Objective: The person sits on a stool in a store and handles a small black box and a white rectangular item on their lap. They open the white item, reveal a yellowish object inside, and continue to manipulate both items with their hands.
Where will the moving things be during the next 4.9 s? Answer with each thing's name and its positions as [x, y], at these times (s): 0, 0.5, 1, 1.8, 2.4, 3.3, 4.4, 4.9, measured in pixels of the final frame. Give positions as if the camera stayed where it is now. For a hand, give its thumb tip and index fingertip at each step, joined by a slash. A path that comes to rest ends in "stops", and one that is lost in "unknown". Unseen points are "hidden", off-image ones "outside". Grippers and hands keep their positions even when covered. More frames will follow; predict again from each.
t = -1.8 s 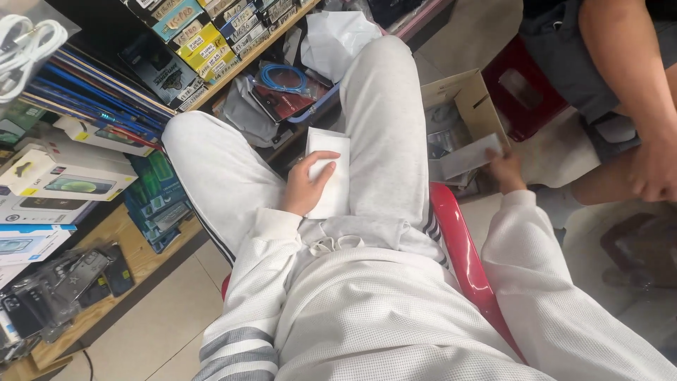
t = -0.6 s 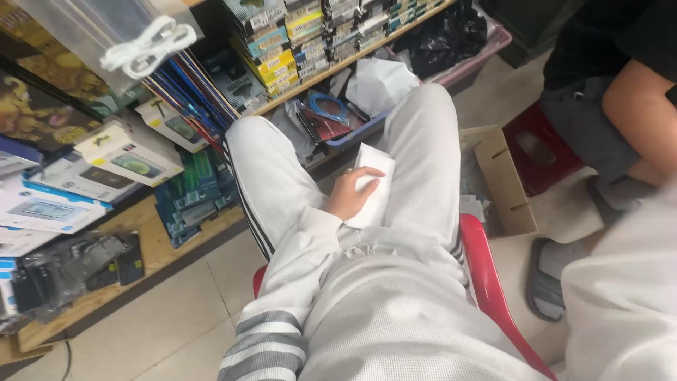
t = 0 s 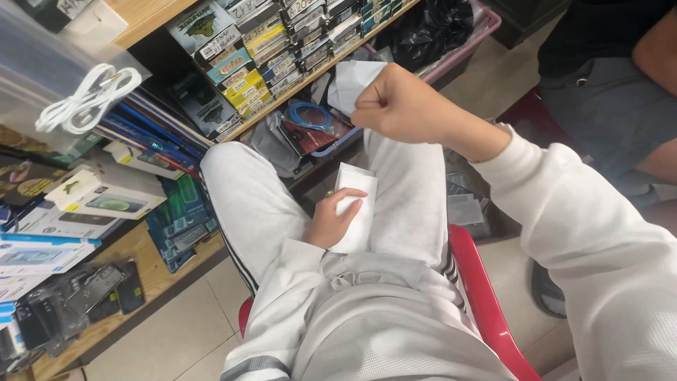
stack of white paper sleeves: [355, 208] [352, 219] [349, 210] [336, 194] [347, 197] [338, 193] [340, 201] [341, 204]
screen protector with yellow mark: hidden hidden hidden hidden hidden [394, 119] [339, 151] [343, 150]
left hand: [359, 200]/[365, 195] [359, 202]/[358, 199] [354, 203]/[361, 194] [329, 181]/[319, 164] [348, 185]/[339, 177] [331, 178]/[332, 174] [324, 178]/[326, 168] [327, 178]/[330, 169]
right hand: [353, 118]/[390, 126] [367, 201]/[403, 206] outside [341, 166]/[344, 158] [358, 146]/[354, 154] [407, 104]/[405, 97] [350, 149]/[343, 128] [334, 170]/[323, 160]

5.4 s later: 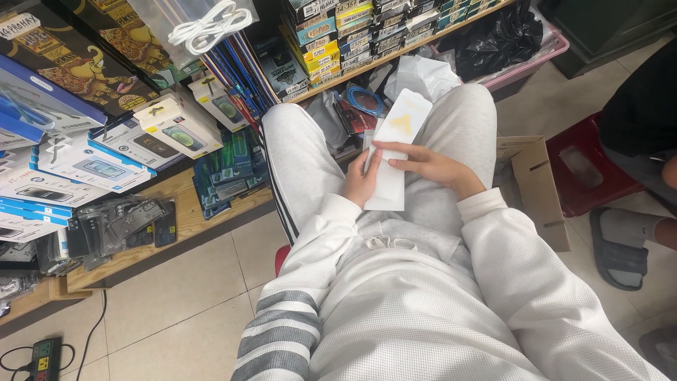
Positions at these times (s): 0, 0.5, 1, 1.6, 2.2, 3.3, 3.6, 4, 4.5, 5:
screen protector with yellow mark: [403, 124] [403, 124] [402, 128] [392, 119] [399, 124] [408, 129] [407, 126] [406, 122] [407, 126] [389, 118]
left hand: [380, 149]/[383, 144] [382, 149]/[384, 143] [378, 146]/[379, 140] [371, 141]/[366, 141] [372, 146]/[368, 143] [385, 145]/[377, 144] [384, 143]/[379, 142] [382, 144]/[378, 142] [383, 145]/[380, 141] [367, 142]/[361, 140]
right hand: [385, 160]/[374, 140] [409, 126]/[405, 104] [422, 113]/[423, 92] [395, 137]/[379, 141] [391, 154]/[373, 142] [408, 126]/[413, 98] [389, 144]/[380, 134] [394, 143]/[393, 115] [410, 124]/[422, 93] [388, 155]/[375, 150]

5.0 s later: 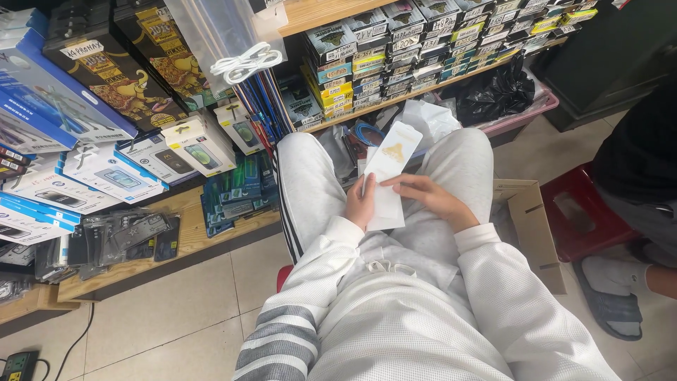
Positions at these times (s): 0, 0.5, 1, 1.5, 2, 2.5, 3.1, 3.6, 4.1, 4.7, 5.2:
screen protector with yellow mark: [394, 152] [407, 155] [414, 150] [409, 157] [408, 162] [403, 153] [393, 152] [408, 158] [410, 160] [416, 162] [426, 149]
left hand: [372, 173]/[366, 171] [382, 174]/[377, 174] [384, 177]/[381, 178] [381, 180]/[377, 179] [386, 175]/[377, 176] [380, 171]/[371, 172] [371, 172]/[367, 169] [386, 174]/[381, 172] [385, 176]/[382, 172] [384, 173]/[384, 175] [390, 181]/[387, 182]
right hand: [392, 185]/[380, 180] [392, 178]/[393, 152] [403, 178]/[394, 154] [393, 194]/[380, 173] [415, 159]/[426, 133] [401, 171]/[396, 156] [390, 187]/[378, 181] [412, 163]/[420, 139] [420, 155]/[435, 134] [418, 156]/[417, 149] [434, 148]/[429, 145]

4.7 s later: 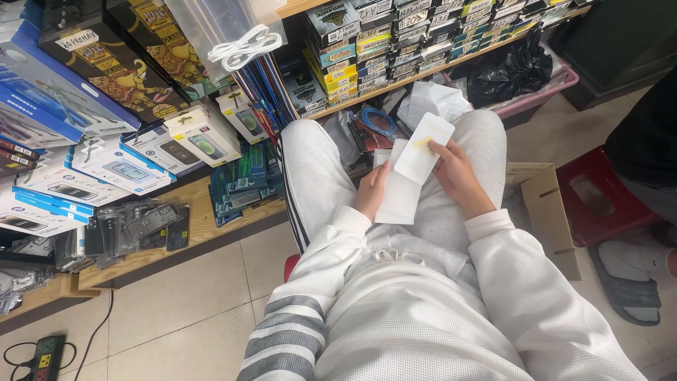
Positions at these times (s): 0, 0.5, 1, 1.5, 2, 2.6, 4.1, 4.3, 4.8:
white paper sleeve: hidden hidden hidden hidden hidden [409, 179] [494, 233] [511, 226] [511, 226]
screen protector with yellow mark: [424, 147] [434, 133] [429, 134] [425, 139] [414, 149] hidden hidden hidden hidden
left hand: [391, 159]/[391, 161] [397, 167]/[394, 168] [398, 164]/[395, 166] [399, 167]/[397, 168] [402, 165]/[399, 167] [399, 163]/[390, 166] [400, 172]/[406, 167] [394, 172]/[401, 162] [388, 167]/[387, 156]
right hand: [427, 140]/[425, 133] [443, 131]/[438, 129] [439, 131]/[433, 132] [431, 133]/[425, 131] [417, 148]/[411, 142] [419, 147]/[417, 137] [514, 237]/[525, 236] [517, 175]/[523, 170] [409, 145]/[406, 142]

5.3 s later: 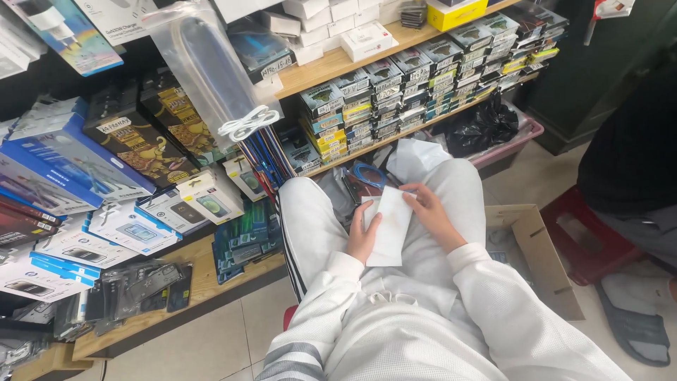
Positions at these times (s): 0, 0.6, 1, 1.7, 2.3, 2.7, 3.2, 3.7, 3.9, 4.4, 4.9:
screen protector with yellow mark: hidden hidden [404, 190] [411, 186] [390, 189] [399, 192] stops
left hand: [378, 211]/[372, 201] [394, 215]/[388, 215] [393, 214]/[389, 217] [387, 210]/[384, 212] [371, 211]/[367, 209] [380, 211]/[375, 209] stops
right hand: [403, 194]/[400, 188] [398, 198]/[396, 203] [403, 186]/[401, 185] [417, 177]/[413, 177] [381, 214]/[374, 205] [407, 186]/[411, 167] [385, 212]/[375, 202] [387, 210]/[384, 189] [382, 217]/[373, 203] [387, 211]/[381, 191] [404, 191]/[410, 170]

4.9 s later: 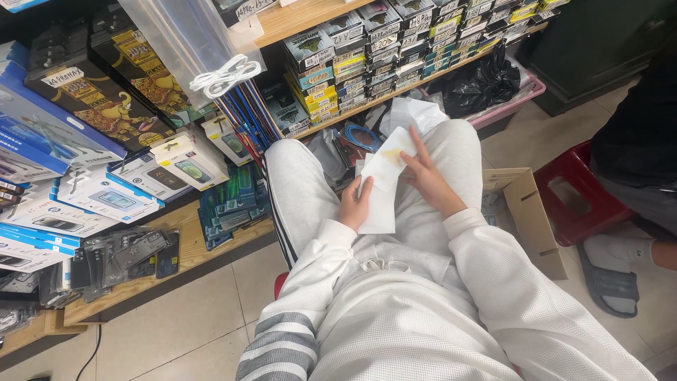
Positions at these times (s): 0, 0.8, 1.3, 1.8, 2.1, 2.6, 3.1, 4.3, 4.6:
screen protector with yellow mark: [394, 152] [392, 153] [393, 153] [398, 153] [395, 156] [396, 152] [396, 156] [378, 149] [390, 152]
right hand: [400, 153]/[407, 131] [403, 152]/[408, 133] [377, 183]/[367, 169] [393, 159]/[395, 136] [377, 183]/[366, 170] [385, 167]/[383, 147] [402, 150]/[410, 127] [376, 180]/[365, 179] [400, 153]/[403, 134]

